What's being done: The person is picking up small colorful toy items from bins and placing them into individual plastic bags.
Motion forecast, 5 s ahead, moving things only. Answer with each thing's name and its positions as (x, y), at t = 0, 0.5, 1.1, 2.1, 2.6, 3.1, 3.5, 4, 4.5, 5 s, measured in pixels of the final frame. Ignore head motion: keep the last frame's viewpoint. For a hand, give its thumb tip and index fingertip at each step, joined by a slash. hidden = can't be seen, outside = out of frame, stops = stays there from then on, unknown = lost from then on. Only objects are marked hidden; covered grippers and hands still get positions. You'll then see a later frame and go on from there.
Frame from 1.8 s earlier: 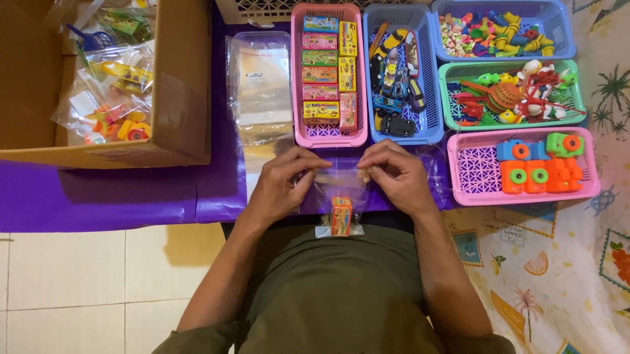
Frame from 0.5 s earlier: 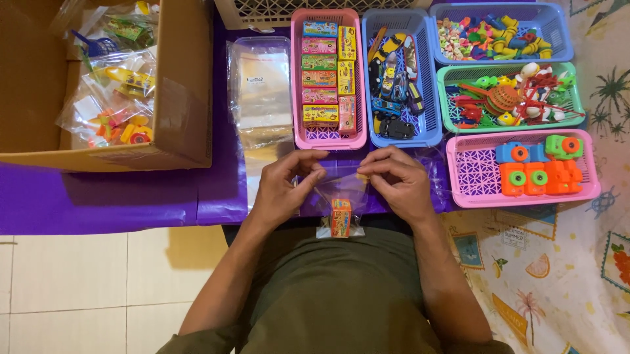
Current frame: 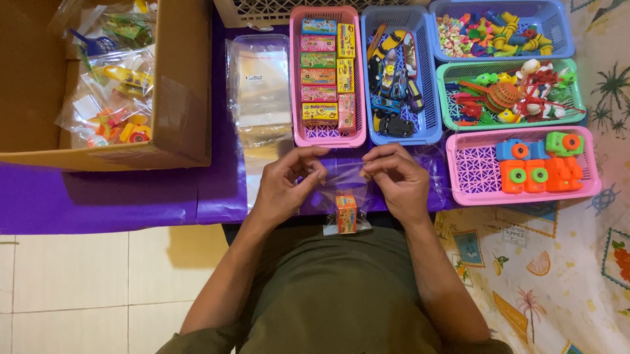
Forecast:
clear bag with orange toy box: (345, 206) (347, 207) (347, 206) (342, 211) (341, 210) (344, 208) (344, 208) (358, 201) (338, 181) (342, 175)
left hand: (323, 173)/(325, 150) (328, 175)/(329, 151) (327, 174)/(327, 149) (336, 180)/(330, 152) (341, 185)/(335, 153) (326, 172)/(324, 140) (318, 168)/(319, 141) (347, 234)/(353, 180) (339, 196)/(335, 168) (342, 202)/(330, 161)
right hand: (367, 164)/(365, 168) (341, 184)/(350, 148) (373, 170)/(380, 149) (350, 178)/(355, 158) (361, 174)/(364, 159) (366, 173)/(370, 158) (370, 175)/(371, 162) (386, 163)/(385, 153) (349, 214)/(357, 171) (343, 200)/(356, 176)

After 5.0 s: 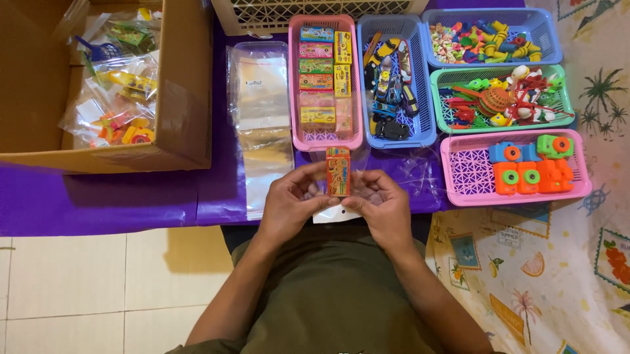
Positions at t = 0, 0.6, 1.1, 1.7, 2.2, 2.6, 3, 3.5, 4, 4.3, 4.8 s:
clear bag with orange toy box: (339, 177) (338, 179) (336, 183) (324, 185) (341, 169) (338, 175) (318, 152) (167, 50) (110, 81) stops
left hand: (338, 203)/(326, 163) (337, 200)/(327, 165) (337, 211)/(333, 179) (306, 181)/(310, 159) (298, 179)/(305, 156) (305, 189)/(307, 167) (293, 193)/(279, 165) (230, 188)/(224, 172) (223, 179)/(216, 163) (240, 180)/(228, 162) (249, 176)/(236, 161)
right hand: (339, 202)/(352, 178) (338, 197)/(347, 184) (334, 198)/(340, 191) (355, 187)/(355, 179) (366, 173)/(370, 162) (383, 146)/(379, 146) (303, 169)/(304, 151) (123, 47)/(138, 42) (146, 37)/(114, 5) (239, 152)/(234, 148) (275, 216)/(276, 196)

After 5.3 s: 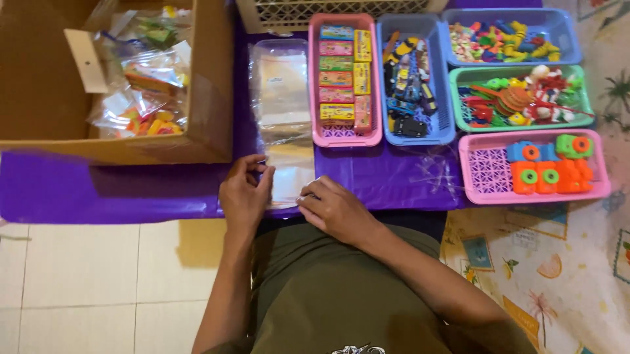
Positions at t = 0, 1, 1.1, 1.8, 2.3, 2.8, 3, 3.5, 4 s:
clear plastic bag with white header: hidden hidden hidden hidden (285, 95) (284, 98) (284, 97) (295, 134) (341, 179)
clear plastic bag with white header: hidden hidden hidden hidden (285, 95) (284, 98) (284, 97) (293, 134) (334, 178)
left hand: (273, 172)/(264, 159) (273, 170)/(267, 161) (273, 169)/(266, 161) (273, 169)/(267, 162) (274, 170)/(267, 163) (284, 156)/(281, 143) (295, 142)/(293, 122) (299, 146)/(293, 128) (332, 178)/(332, 166)
right hand: (299, 209)/(304, 207) (293, 120)/(288, 117) (293, 122)/(288, 118) (290, 124)/(288, 122) (293, 124)/(288, 122) (290, 122)/(293, 124) (296, 123)/(295, 122) (304, 132)/(300, 127) (367, 149)/(363, 131)

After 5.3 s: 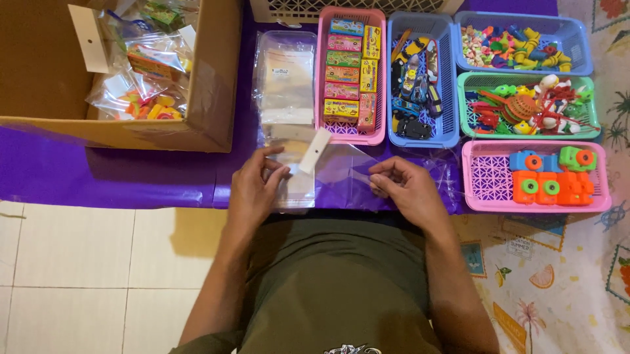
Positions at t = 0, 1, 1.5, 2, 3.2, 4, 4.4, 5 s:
clear plastic bag with white header: (345, 169) (367, 176) (358, 183) (347, 178) (359, 170) stops
clear plastic bag with white header: (279, 157) (278, 170) (266, 168) stops
small red toy fish: hidden hidden hidden hidden hidden (556, 116) (567, 107) (380, 172)
left hand: (288, 170)/(283, 149) (304, 183)/(302, 162) (354, 189)/(339, 145) (339, 181)/(329, 149) (355, 181)/(355, 161) (365, 183)/(370, 163) (365, 182)/(369, 164) (378, 188)/(377, 146)
right hand: (373, 180)/(370, 169) (396, 182)/(396, 165) (386, 186)/(389, 168) (389, 180)/(393, 161) (479, 148)/(479, 142) (550, 114)/(556, 109) (563, 113)/(573, 100) (387, 180)/(394, 154)

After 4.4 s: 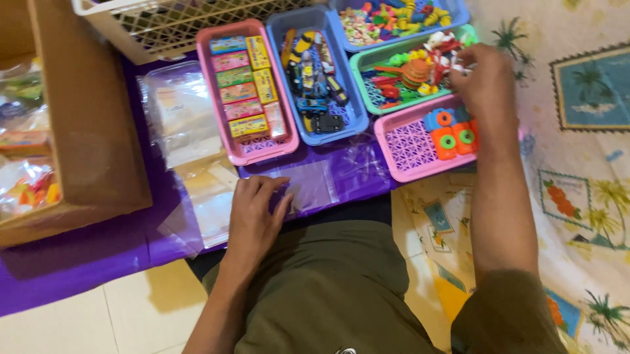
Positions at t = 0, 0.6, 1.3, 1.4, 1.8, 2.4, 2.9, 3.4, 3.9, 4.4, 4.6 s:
small red toy fish: (459, 67) (299, 186) (287, 210) (286, 212) (284, 209) (285, 208) (284, 202) (341, 165) (337, 180) (330, 187) (324, 187)
left hand: (290, 198)/(287, 180) (287, 208)/(272, 168) (271, 218)/(270, 203) (270, 219)/(271, 204) (265, 218)/(266, 202) (268, 219)/(268, 201) (273, 216)/(263, 191) (301, 204)/(301, 191) (310, 196)/(308, 194) (305, 194)/(304, 190) (305, 194)/(304, 190)
right hand: (457, 73)/(461, 59) (300, 195)/(300, 167) (278, 224)/(278, 208) (276, 226)/(276, 209) (272, 225)/(274, 207) (278, 222)/(274, 214) (279, 215)/(278, 194) (336, 174)/(339, 159) (334, 188)/(333, 174) (326, 194)/(331, 181) (325, 192)/(327, 184)

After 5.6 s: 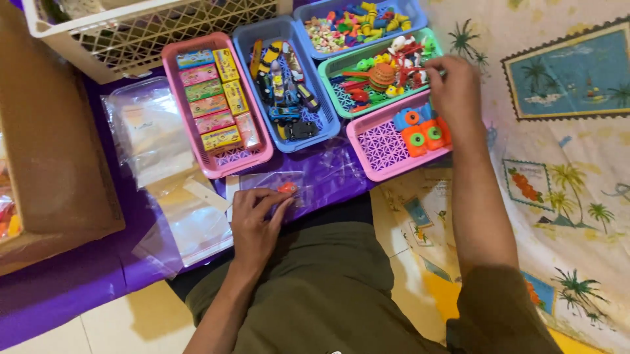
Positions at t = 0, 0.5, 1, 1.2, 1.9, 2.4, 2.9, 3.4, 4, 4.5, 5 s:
clear plastic bag with white header: (268, 190) (270, 187) (264, 192) (249, 200) (249, 200) (249, 200) (249, 200) (249, 200) (261, 196) (258, 198) (254, 198)
small yellow toy fish: hidden (398, 51) (350, 110) (295, 201) (274, 234) (272, 241) (273, 242) (299, 204) (295, 200) (281, 203) (276, 203)
left hand: (290, 201)/(286, 194) (290, 199)/(287, 192) (292, 208)/(287, 189) (287, 222)/(266, 186) (268, 241)/(266, 226) (264, 239)/(259, 207) (264, 240)/(258, 207) (275, 219)/(268, 194) (269, 216)/(258, 194) stops
right hand: (431, 74)/(428, 66) (394, 45)/(407, 38) (347, 120)/(358, 101) (298, 212)/(305, 186) (280, 242)/(285, 234) (273, 250)/(287, 229) (273, 256)/(279, 241) (302, 212)/(307, 185) (301, 205)/(303, 198) (292, 204)/(294, 199) (300, 200)/(290, 198)

